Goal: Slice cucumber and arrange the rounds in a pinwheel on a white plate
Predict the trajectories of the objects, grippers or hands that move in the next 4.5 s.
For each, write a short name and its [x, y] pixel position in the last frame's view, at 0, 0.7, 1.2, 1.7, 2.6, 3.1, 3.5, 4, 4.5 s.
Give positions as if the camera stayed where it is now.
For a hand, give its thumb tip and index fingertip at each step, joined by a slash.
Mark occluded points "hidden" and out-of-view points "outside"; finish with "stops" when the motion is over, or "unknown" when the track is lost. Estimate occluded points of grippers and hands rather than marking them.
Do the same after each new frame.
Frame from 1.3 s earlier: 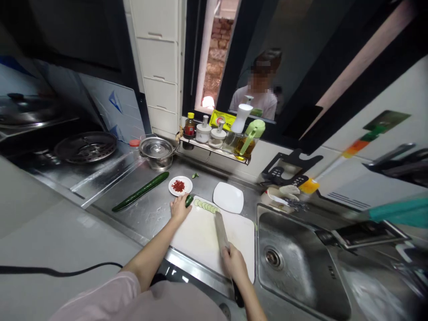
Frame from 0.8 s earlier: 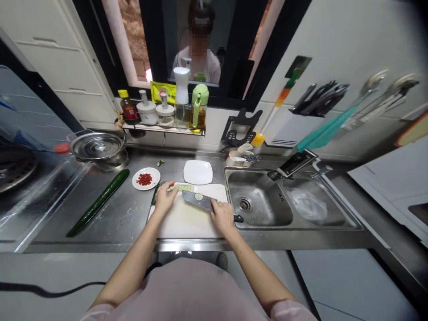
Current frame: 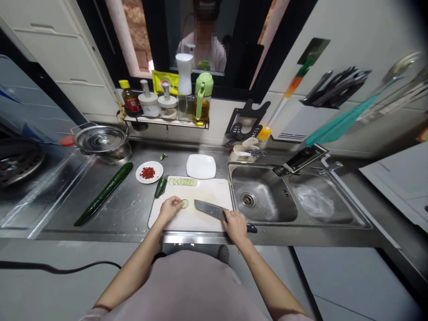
kitchen knife: [217, 212] [209, 213] [204, 215] [202, 216] [201, 215] [202, 213] [202, 215] [206, 216] [210, 210]
cucumber slice: [185, 203] [187, 202] [187, 202] [187, 202] [187, 202] [187, 202] [187, 202] [188, 203] [178, 194]
left hand: [184, 202]/[182, 203] [181, 200]/[182, 198] [182, 199]/[183, 199] [182, 199]/[183, 198] [182, 198]/[183, 198] [182, 198]/[183, 198] [182, 198]/[183, 198] [184, 201]/[184, 200] [174, 192]/[177, 193]
right hand: [225, 219]/[224, 211] [214, 218]/[215, 220] [210, 220]/[211, 221] [212, 224]/[209, 222] [210, 220]/[207, 219] [211, 222]/[208, 219] [211, 223]/[209, 221] [212, 222]/[213, 223] [215, 216]/[216, 218]

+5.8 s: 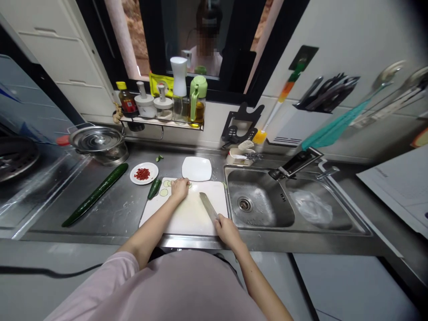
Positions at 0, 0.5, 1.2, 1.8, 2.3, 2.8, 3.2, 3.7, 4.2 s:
kitchen knife: [212, 212] [204, 215] [196, 219] [193, 215] [193, 215] [195, 217] [193, 215] [197, 219] [200, 221]
cucumber slice: [188, 183] [182, 203] [180, 203] [180, 203] [180, 203] [180, 203] [180, 203] [182, 203] [172, 200]
left hand: [186, 185]/[190, 184] [180, 200]/[181, 198] [175, 200]/[177, 199] [176, 200]/[178, 199] [175, 199]/[178, 199] [178, 202]/[178, 199] [178, 202]/[179, 200] [176, 202]/[179, 201] [167, 199]/[169, 198]
right hand: [216, 220]/[217, 222] [209, 222]/[210, 223] [202, 225]/[202, 224] [201, 223]/[199, 222] [202, 223]/[199, 221] [204, 226]/[201, 224] [201, 223]/[199, 222] [206, 228]/[204, 226] [206, 229]/[206, 229]

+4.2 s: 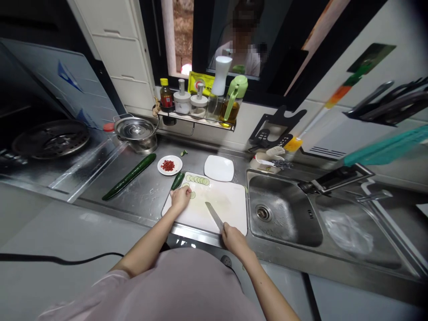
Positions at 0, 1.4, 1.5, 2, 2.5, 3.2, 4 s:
kitchen knife: [218, 221] [221, 219] [223, 221] [226, 219] [228, 217] [226, 218] [224, 212]
cucumber slice: hidden hidden hidden [208, 183] [208, 183] [210, 183] [208, 195]
left hand: [189, 193]/[191, 193] [198, 186]/[199, 182] [203, 185]/[203, 180] [205, 182]/[207, 181] [206, 183]/[207, 181] [207, 181]/[209, 182] [206, 194]/[208, 194]
right hand: [224, 230]/[223, 230] [225, 229]/[224, 229] [228, 228]/[226, 228] [230, 228]/[229, 227] [233, 226]/[230, 223] [231, 227]/[228, 226] [229, 218]/[226, 219]

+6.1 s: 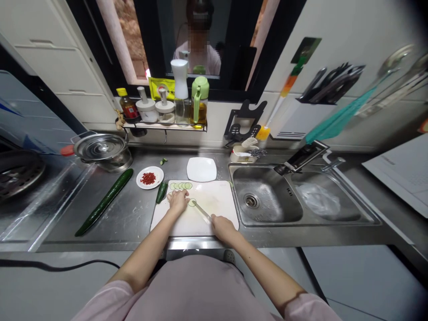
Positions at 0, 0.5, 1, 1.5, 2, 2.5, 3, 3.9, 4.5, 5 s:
kitchen knife: [207, 216] [206, 214] [206, 213] [207, 214] [206, 215] [219, 216] [220, 214] [215, 213] stops
cucumber slice: [192, 202] [192, 202] [192, 202] [192, 202] [192, 202] [194, 201] [172, 203] hidden hidden hidden
cucumber slice: [189, 185] [189, 185] [189, 185] [189, 185] [189, 185] [189, 185] [189, 185] [189, 185] [191, 189] [192, 203]
left hand: [189, 198]/[188, 196] [189, 198]/[188, 196] [189, 198]/[188, 196] [189, 198]/[189, 195] [190, 198]/[191, 197] [190, 202]/[190, 202] [169, 202]/[170, 202] [187, 186]/[186, 182] [189, 187]/[190, 187] [189, 200]/[190, 199]
right hand: [216, 223]/[213, 221] [215, 221]/[211, 219] [217, 223]/[213, 221] [218, 222]/[213, 221] [217, 223]/[212, 222] [224, 223]/[223, 223] [223, 220]/[222, 222] [219, 219]/[218, 221] stops

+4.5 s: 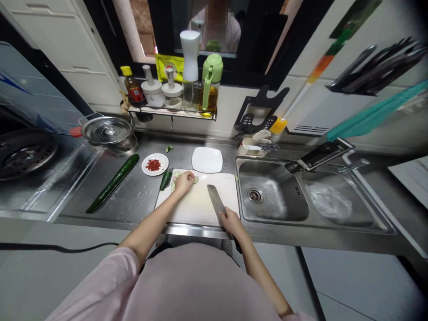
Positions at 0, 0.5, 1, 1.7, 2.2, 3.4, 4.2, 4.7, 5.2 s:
kitchen knife: [219, 206] [216, 206] [211, 209] [211, 210] [209, 207] [210, 208] [227, 205] [222, 202] [221, 200]
cucumber slice: [195, 179] [195, 193] [195, 194] [195, 194] [195, 194] [195, 194] [197, 193] [193, 194] [176, 195]
left hand: [193, 178]/[194, 178] [192, 190]/[193, 189] [191, 190]/[192, 191] [191, 190]/[192, 191] [191, 190]/[192, 191] [190, 190]/[192, 190] [192, 192]/[194, 191] [192, 194]/[194, 193] [172, 193]/[173, 191]
right hand: [221, 212]/[220, 214] [220, 212]/[220, 212] [217, 217]/[217, 216] [218, 217]/[216, 216] [215, 213]/[214, 212] [217, 216]/[216, 214] [231, 212]/[230, 211] [226, 210]/[225, 211] [224, 208]/[224, 209]

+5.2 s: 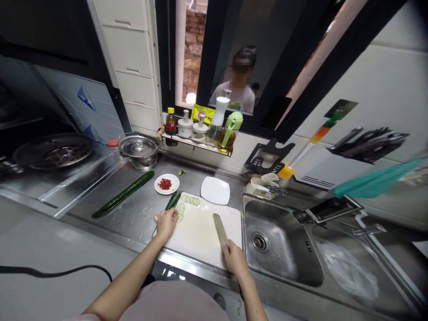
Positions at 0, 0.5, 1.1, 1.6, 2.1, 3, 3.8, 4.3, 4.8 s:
kitchen knife: [223, 235] [222, 235] [222, 235] [221, 234] [221, 234] [220, 235] [212, 240] [210, 239] [208, 238]
cucumber slice: [196, 202] [196, 202] [196, 202] [196, 202] [197, 202] [198, 217] stops
left hand: [176, 215]/[177, 214] [174, 216]/[176, 213] [184, 216]/[184, 215] [195, 204]/[195, 200] [195, 201]/[195, 199] [198, 214]/[199, 214] [195, 211]/[195, 213] stops
right hand: [226, 245]/[225, 246] [225, 243]/[224, 244] [225, 244]/[224, 245] [224, 244]/[223, 244] [225, 245]/[223, 245] [224, 246]/[223, 245] [217, 249]/[216, 249] [215, 250]/[214, 248] [214, 252]/[211, 249]

